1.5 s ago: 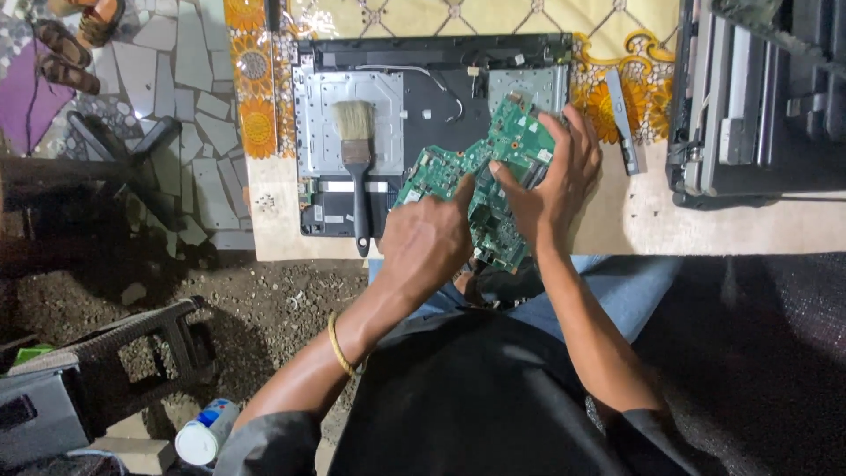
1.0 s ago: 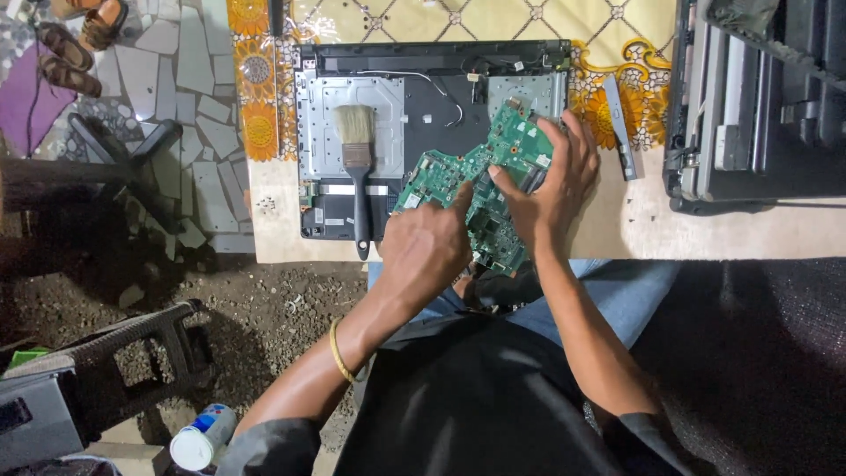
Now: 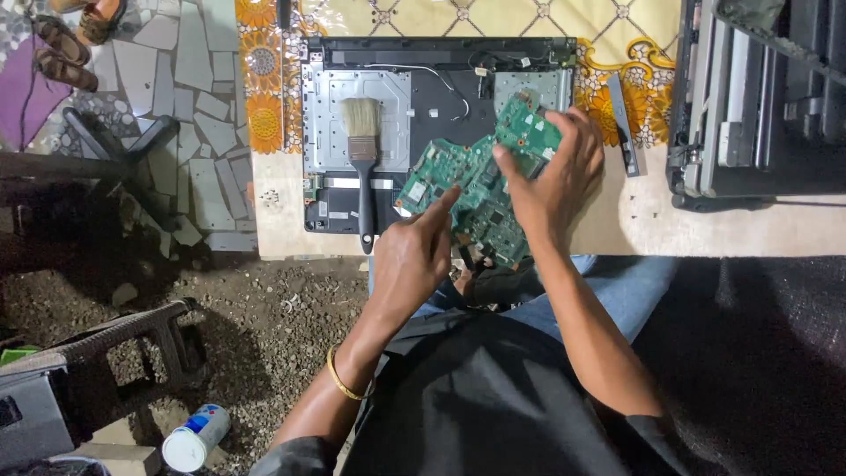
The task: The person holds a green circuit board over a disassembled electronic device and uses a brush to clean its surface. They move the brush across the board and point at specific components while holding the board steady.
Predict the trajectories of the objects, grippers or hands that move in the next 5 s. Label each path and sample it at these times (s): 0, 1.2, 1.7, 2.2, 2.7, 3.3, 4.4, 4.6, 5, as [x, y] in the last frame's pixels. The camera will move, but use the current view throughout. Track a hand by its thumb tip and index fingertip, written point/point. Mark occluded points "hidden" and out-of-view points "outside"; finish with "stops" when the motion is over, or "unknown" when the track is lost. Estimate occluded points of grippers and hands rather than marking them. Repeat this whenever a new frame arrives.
left hand: [445, 228]/[460, 192] [457, 199]/[469, 172] [453, 198]/[467, 171] [453, 196]/[467, 168] [451, 192]/[466, 163] [453, 203]/[468, 173] stops
right hand: [497, 151]/[547, 117] [505, 147]/[533, 149] stops

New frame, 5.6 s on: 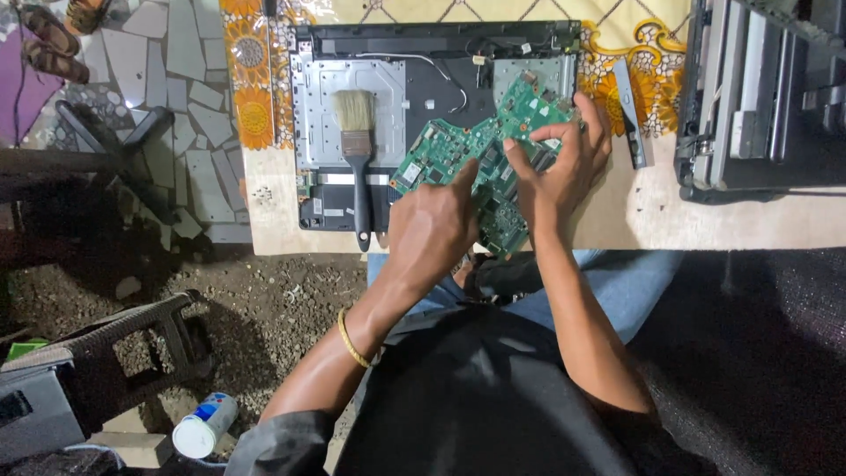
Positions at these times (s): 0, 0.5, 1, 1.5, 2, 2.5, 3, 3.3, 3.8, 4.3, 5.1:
left hand: [460, 199]/[472, 166] [456, 206]/[466, 170] [454, 200]/[466, 167] [452, 198]/[464, 166] [455, 204]/[466, 171] [441, 192]/[465, 168] [450, 183]/[474, 172] [448, 179]/[477, 170] [444, 181]/[475, 171] [444, 189]/[473, 178] [453, 189]/[479, 172]

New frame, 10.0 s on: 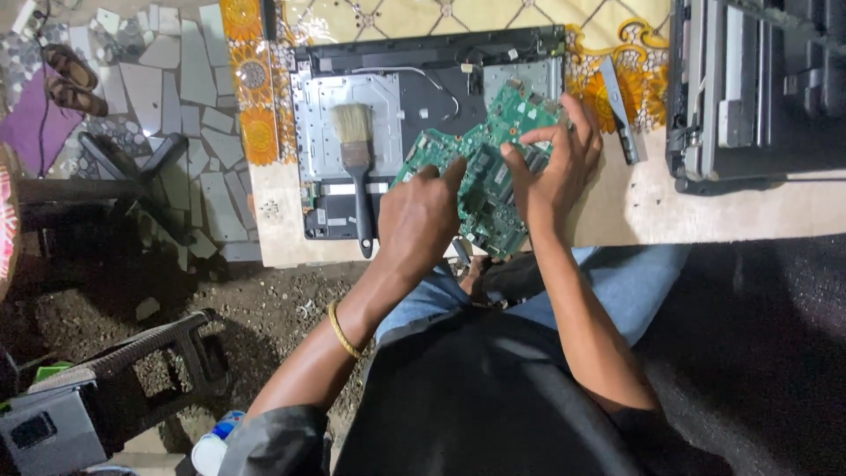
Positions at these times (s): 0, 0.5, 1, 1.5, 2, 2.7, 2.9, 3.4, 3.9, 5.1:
left hand: [434, 191]/[463, 167] [439, 206]/[467, 179] [445, 206]/[469, 186] [445, 210]/[469, 187] [451, 200]/[471, 177] [446, 198]/[474, 181] [442, 201]/[470, 180] [441, 194]/[466, 179] [445, 207]/[472, 188] [448, 206]/[473, 188]

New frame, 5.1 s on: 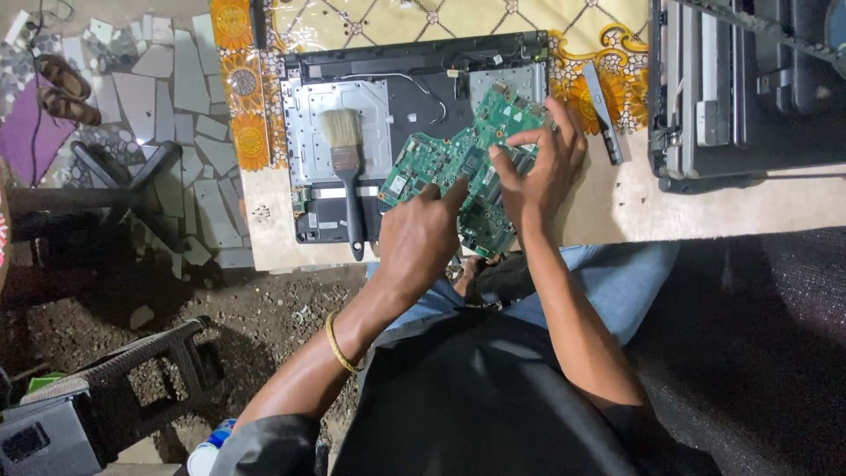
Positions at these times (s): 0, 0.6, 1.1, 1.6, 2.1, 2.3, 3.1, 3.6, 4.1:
left hand: [437, 208]/[461, 189] [438, 214]/[464, 182] [443, 211]/[466, 171] [440, 206]/[466, 171] [438, 212]/[464, 176] [437, 209]/[466, 175] [437, 221]/[462, 185] [438, 209]/[466, 171] [438, 203]/[466, 172]

